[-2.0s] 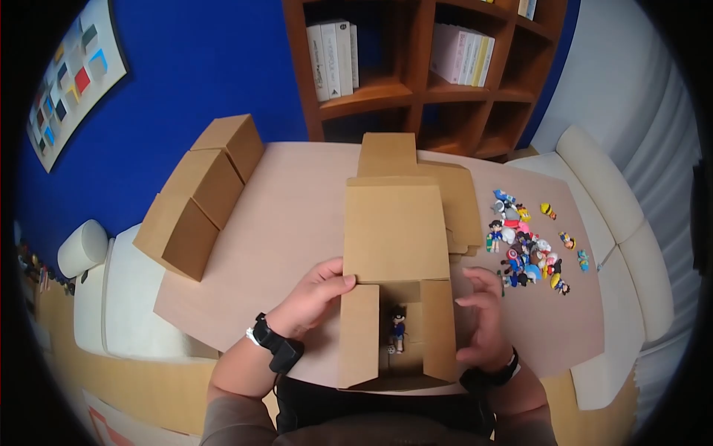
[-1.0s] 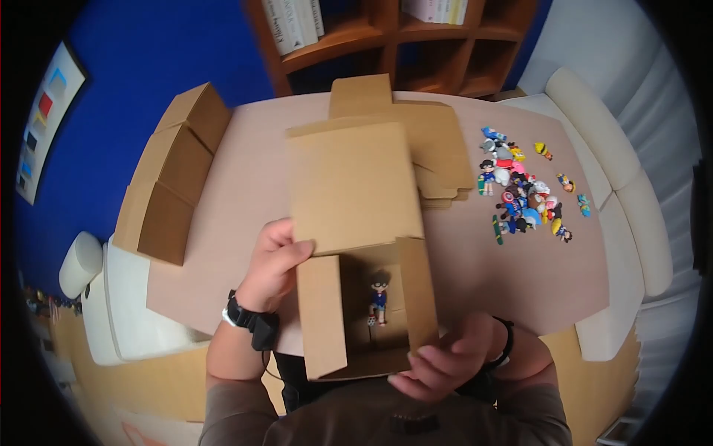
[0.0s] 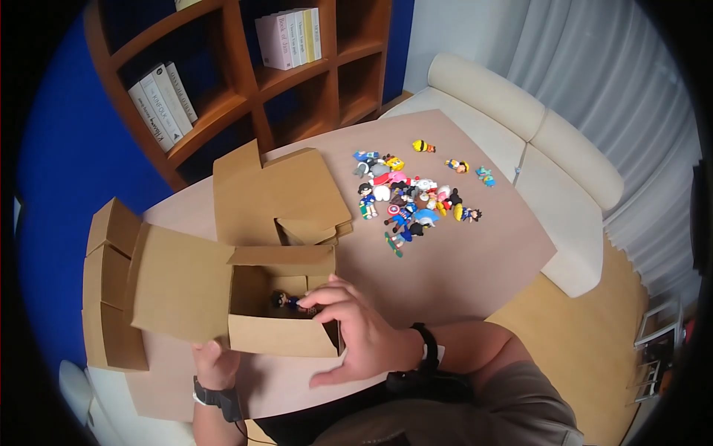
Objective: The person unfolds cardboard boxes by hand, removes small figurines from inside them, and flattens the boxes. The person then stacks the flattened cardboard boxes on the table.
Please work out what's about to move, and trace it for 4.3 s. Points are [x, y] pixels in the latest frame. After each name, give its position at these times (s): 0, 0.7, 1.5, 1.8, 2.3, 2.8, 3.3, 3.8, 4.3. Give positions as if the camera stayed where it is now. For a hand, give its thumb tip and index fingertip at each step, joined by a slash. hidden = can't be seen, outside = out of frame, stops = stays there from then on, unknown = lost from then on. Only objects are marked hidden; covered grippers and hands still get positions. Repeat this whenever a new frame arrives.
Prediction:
brown cardboard box: [262, 299] [261, 298] [409, 159] [395, 193] [296, 292] [289, 290] [302, 253] [274, 231] [292, 262]
left hand: [205, 342]/[212, 321] [219, 356]/[222, 324] [226, 340]/[223, 348] [242, 337]/[235, 343] [249, 324]/[224, 303] [260, 319]/[240, 286] [249, 323]/[238, 295] [199, 307]/[182, 291] [199, 313]/[230, 304]
right hand: [312, 381]/[316, 325] [318, 353]/[317, 335] [462, 171]/[444, 160] [458, 177]/[438, 167] [351, 268]/[321, 261] [345, 265]/[320, 261] [381, 222]/[360, 209] [368, 216]/[361, 195] [365, 228]/[365, 194]

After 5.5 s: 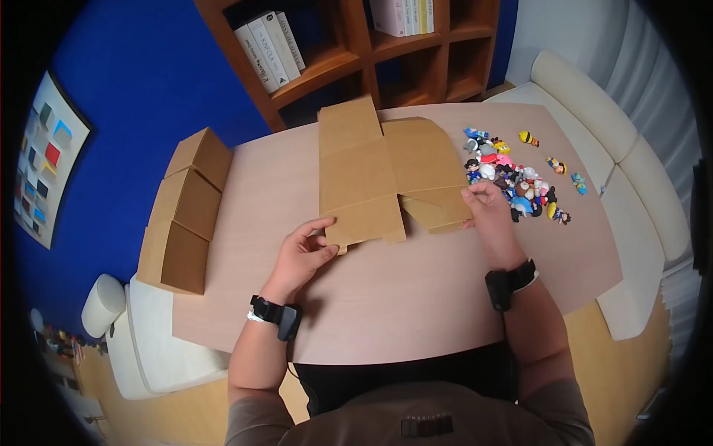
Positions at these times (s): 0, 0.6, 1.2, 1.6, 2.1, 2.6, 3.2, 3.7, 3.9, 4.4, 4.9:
brown cardboard box: [388, 173] [372, 169] [377, 161] [382, 161] [383, 159] [378, 158] [379, 159] [377, 158] [382, 154] stops
left hand: [332, 249]/[325, 212] [305, 233]/[302, 209] [314, 227]/[314, 211] [319, 222]/[319, 207] [328, 222]/[329, 205] [323, 207]/[322, 203] [331, 216]/[327, 202] [328, 212]/[323, 197] [325, 209]/[320, 186] [203, 166]/[185, 147] [206, 177]/[191, 159]
right hand: [464, 192]/[467, 186] [449, 210]/[453, 191] [447, 209]/[457, 185] [452, 201]/[464, 170] [450, 210]/[453, 180] [444, 221]/[445, 185] [443, 226]/[440, 188] [446, 225]/[441, 192] [454, 216]/[453, 184] [457, 211]/[458, 191] [451, 217]/[453, 198]

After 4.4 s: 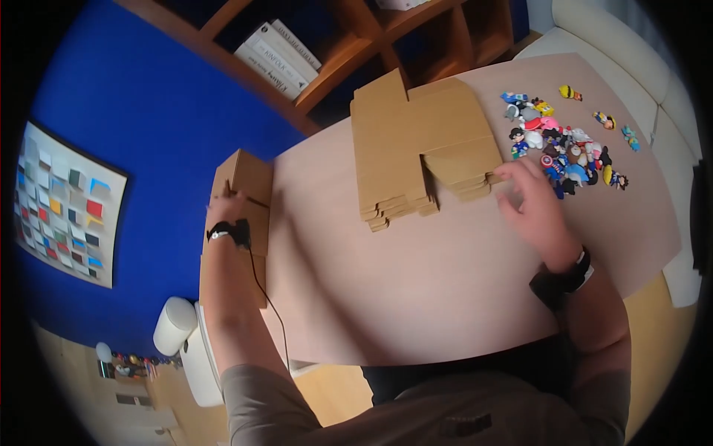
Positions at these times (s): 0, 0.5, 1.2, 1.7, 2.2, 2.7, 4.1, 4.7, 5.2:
brown cardboard box: [245, 178] [249, 177] [285, 179] [304, 186] [375, 186] [446, 232] [445, 245] [453, 277] [434, 267]
left hand: [243, 188]/[221, 173] [248, 198]/[230, 184] [283, 209]/[268, 183] [298, 198]/[271, 169] [370, 260]/[314, 190] [384, 283]/[400, 215] [407, 251]/[416, 228] [386, 254]/[399, 234] [365, 255]/[376, 243]
right hand: [506, 195]/[503, 172] [500, 202]/[498, 182] [486, 215]/[483, 193] [491, 209]/[487, 188] [478, 242]/[477, 192] [489, 245]/[483, 177] [479, 265]/[481, 172] [493, 317]/[471, 305] [484, 372]/[487, 348]

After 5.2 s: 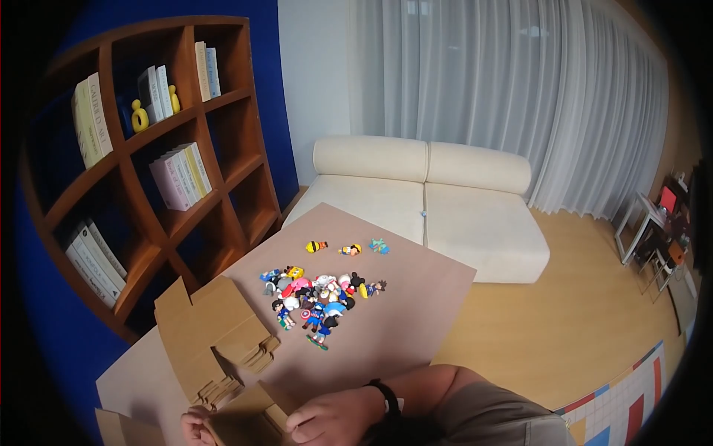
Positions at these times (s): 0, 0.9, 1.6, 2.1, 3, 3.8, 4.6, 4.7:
brown cardboard box: [252, 421] [290, 299] [254, 379] [255, 388] [254, 394] [259, 392] [278, 401] [278, 398]
left hand: [204, 429]/[207, 419] [210, 416]/[204, 402] [226, 416]/[230, 397] [232, 413]/[232, 398] [241, 417]/[224, 401] [223, 413]/[223, 411] [226, 403]/[231, 389] [230, 402]/[232, 389]
right hand: outside [336, 267]/[320, 262] [290, 349]/[275, 336] [290, 385]/[274, 375] [288, 402]/[266, 390] [285, 356]/[264, 345] [316, 400]/[292, 378] [311, 395]/[287, 373]

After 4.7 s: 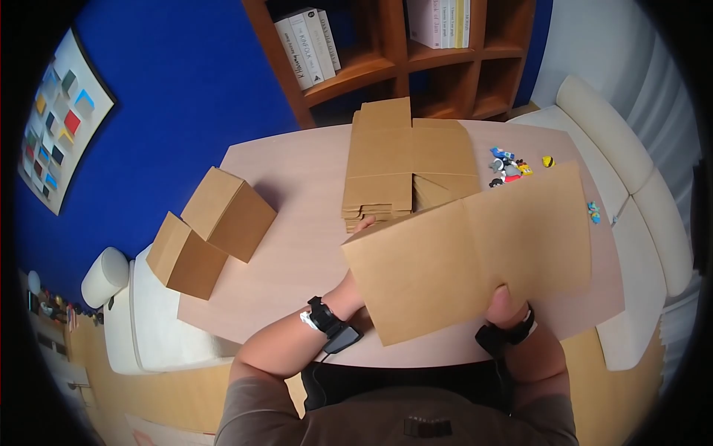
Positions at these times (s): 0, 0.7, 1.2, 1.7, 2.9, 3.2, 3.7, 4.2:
brown cardboard box: [443, 265] [450, 254] [466, 255] [463, 250] [368, 160] [376, 170] [390, 164] [404, 167]
left hand: [384, 235]/[393, 224] [411, 274]/[392, 234] [391, 290]/[406, 237] [393, 274]/[422, 252] [335, 203]/[330, 187] [333, 209]/[308, 188] [347, 218]/[338, 188] [352, 218]/[348, 191]
right hand: [489, 289]/[487, 252] [512, 244]/[497, 227] [534, 221]/[529, 199] [519, 233]/[515, 212] [483, 237]/[502, 207] [456, 247]/[463, 210] [454, 245]/[467, 203] [455, 240]/[476, 196]

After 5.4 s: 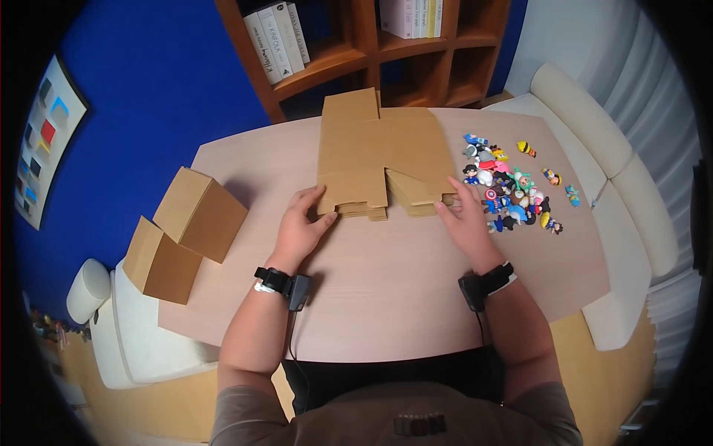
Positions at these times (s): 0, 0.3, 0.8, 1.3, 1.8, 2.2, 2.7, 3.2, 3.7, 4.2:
brown cardboard box: [200, 214] [200, 214] [200, 214] [189, 208] [284, 260] [367, 288] [360, 284] [347, 300] [345, 305] [352, 314]
left hand: [332, 214]/[320, 187] [331, 216]/[320, 187] [330, 214]/[317, 190] [244, 196]/[228, 180] [242, 274]/[244, 252] [342, 271]/[343, 238] [332, 246]/[342, 230] [268, 250]/[318, 266] [266, 273]/[338, 277] [309, 232]/[359, 235]
right hand: [437, 207]/[449, 178] [438, 208]/[446, 185] [439, 219]/[446, 192] [472, 208]/[475, 196] [451, 219]/[455, 210] [415, 312]/[404, 237] [416, 325]/[405, 238] [426, 317]/[416, 262] [419, 330]/[399, 315] [430, 336]/[421, 336]

